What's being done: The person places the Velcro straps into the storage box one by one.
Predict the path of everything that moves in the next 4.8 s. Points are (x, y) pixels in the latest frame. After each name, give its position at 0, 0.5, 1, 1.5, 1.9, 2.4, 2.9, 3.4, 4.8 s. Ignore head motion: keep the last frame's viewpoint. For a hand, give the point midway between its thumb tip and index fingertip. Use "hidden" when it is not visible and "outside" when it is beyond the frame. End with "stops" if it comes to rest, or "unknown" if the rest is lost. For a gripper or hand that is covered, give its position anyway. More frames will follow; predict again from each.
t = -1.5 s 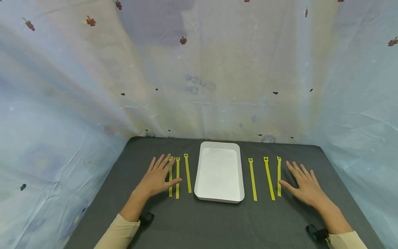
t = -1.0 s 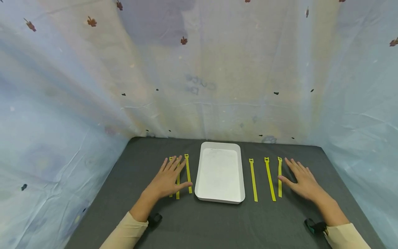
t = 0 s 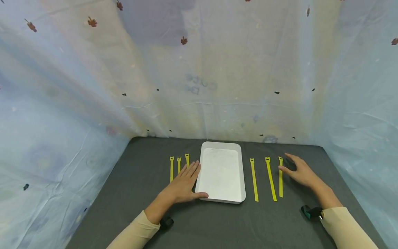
yellow Velcro strap: (280, 177) (280, 177) (280, 177) (281, 177) (281, 177) (280, 177) (284, 174) (285, 169) (260, 151)
right hand: (280, 161) (281, 160) (281, 160) (280, 161) (281, 162) (282, 158) (283, 156) (286, 149) (265, 138)

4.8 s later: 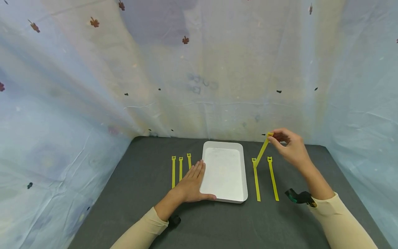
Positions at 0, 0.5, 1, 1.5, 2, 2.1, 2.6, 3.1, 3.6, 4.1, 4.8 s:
yellow Velcro strap: (262, 150) (245, 155) (227, 163) (219, 165) (213, 168) (213, 168) (210, 170) (209, 169) stops
right hand: (267, 138) (250, 143) (231, 150) (222, 151) (216, 149) (215, 150) (210, 152) stops

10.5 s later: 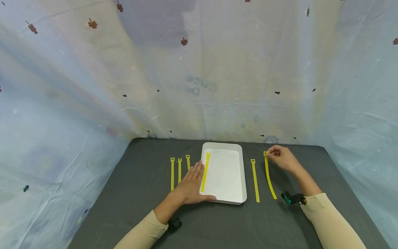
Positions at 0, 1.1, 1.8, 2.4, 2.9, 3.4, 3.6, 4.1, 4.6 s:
yellow Velcro strap: hidden (265, 163) (246, 163) (230, 167) (221, 173) (217, 172) (216, 172) (213, 172) (212, 172)

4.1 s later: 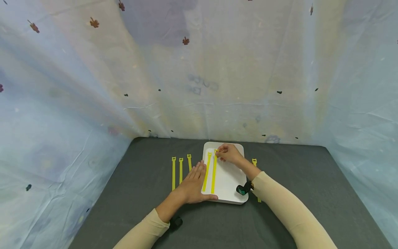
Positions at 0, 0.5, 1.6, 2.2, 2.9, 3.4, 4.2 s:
right hand: (214, 154) (214, 154) (213, 156) (215, 155) (219, 155) (230, 152) (250, 155)

